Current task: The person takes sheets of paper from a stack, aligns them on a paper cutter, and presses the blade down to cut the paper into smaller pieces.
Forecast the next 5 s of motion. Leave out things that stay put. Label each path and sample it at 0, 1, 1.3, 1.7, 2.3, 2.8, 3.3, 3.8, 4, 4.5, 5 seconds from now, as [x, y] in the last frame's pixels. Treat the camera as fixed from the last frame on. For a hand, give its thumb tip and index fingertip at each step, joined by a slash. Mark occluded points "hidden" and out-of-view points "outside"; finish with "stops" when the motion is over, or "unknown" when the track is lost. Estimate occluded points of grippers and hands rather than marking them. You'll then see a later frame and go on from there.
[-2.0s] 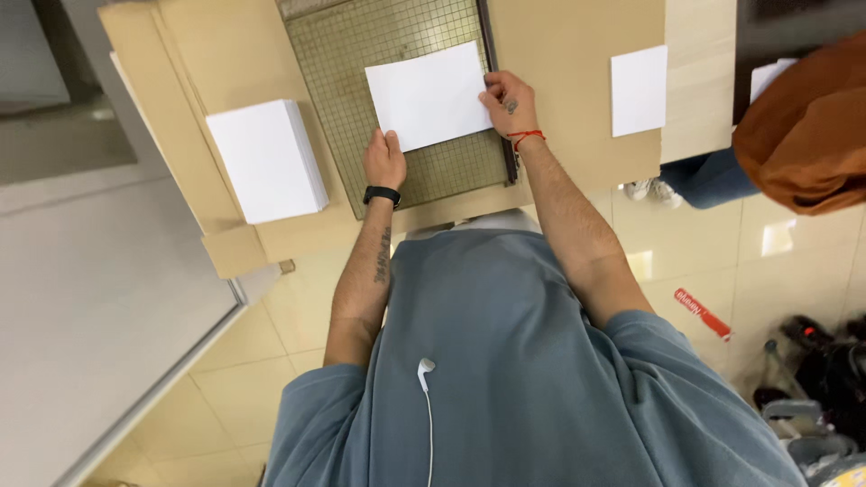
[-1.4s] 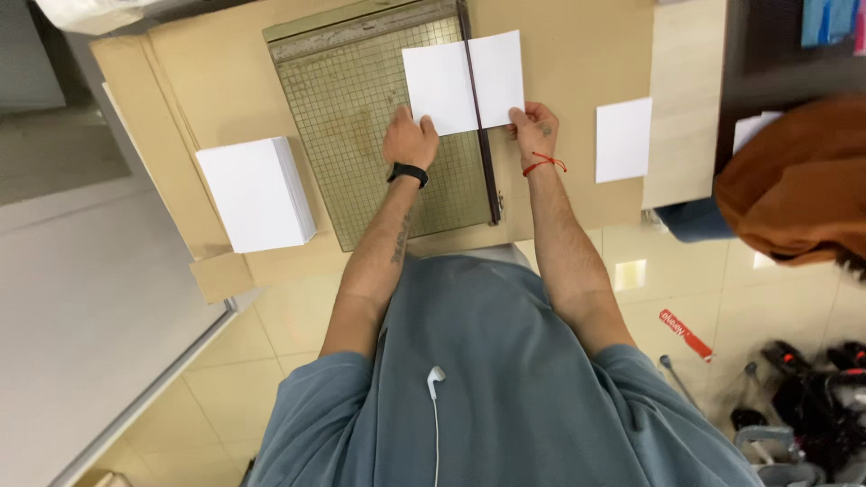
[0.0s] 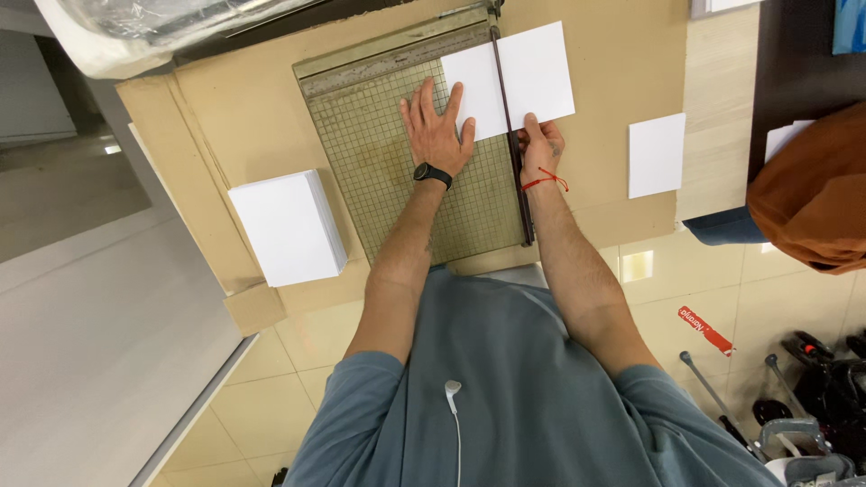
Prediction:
white paper sheets: [507, 81] [510, 82] [509, 85] [501, 87] [479, 80] [469, 75] [473, 82] [477, 81] [480, 79] [488, 79] [487, 76]
black paper cutter blade arm: hidden outside outside outside outside outside outside [499, 164] [496, 156] [493, 138] [516, 168]
left hand: [471, 115]/[459, 83] [475, 117]/[460, 82] [477, 122]/[466, 86] [472, 120]/[468, 78] [476, 97]/[462, 58] [468, 86]/[454, 38] [468, 100]/[461, 52] stops
right hand: [530, 110]/[530, 128] [525, 112]/[523, 120] [524, 116]/[522, 122] [550, 146]/[545, 149] [594, 24]/[594, 21] outside outside [519, 309]/[533, 270] [504, 282]/[521, 276] [508, 246]/[518, 250] [538, 288]/[547, 264]

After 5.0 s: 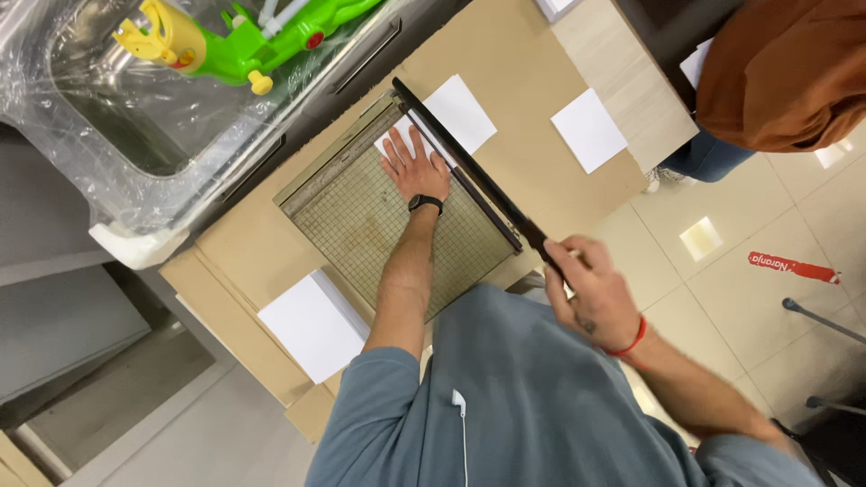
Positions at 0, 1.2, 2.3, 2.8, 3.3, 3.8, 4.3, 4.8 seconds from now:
white paper sheets: [437, 130] [428, 110] [477, 132] [562, 214] [577, 220] [445, 273] [431, 256] [547, 176]
black paper cutter blade arm: [480, 180] hidden [394, 79] [394, 79] [394, 79] hidden hidden hidden
left hand: [435, 152]/[410, 123] [412, 139]/[390, 118] [468, 137]/[445, 98] [553, 226]/[534, 193] [546, 217]/[538, 211] [423, 277]/[423, 268] [417, 263]/[419, 255] [450, 270]/[444, 264]

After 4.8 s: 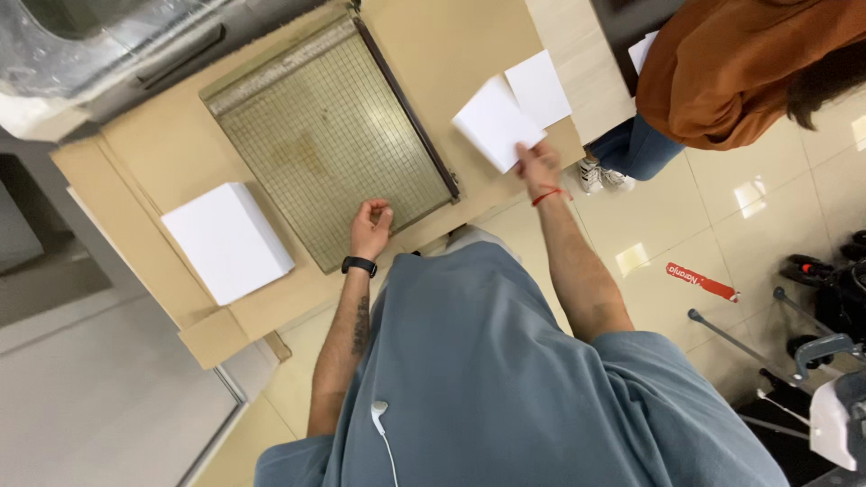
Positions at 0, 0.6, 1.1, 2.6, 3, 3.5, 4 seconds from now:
white paper sheets: [498, 124] [539, 90] [524, 89] stops
left hand: [389, 208]/[384, 202] [462, 233]/[454, 226] [460, 232]/[449, 225] [295, 300]/[292, 292] stops
right hand: [515, 143]/[516, 144] [549, 105]/[548, 115] [497, 154]/[500, 167] [260, 254]/[246, 248] [258, 270]/[240, 245] stops

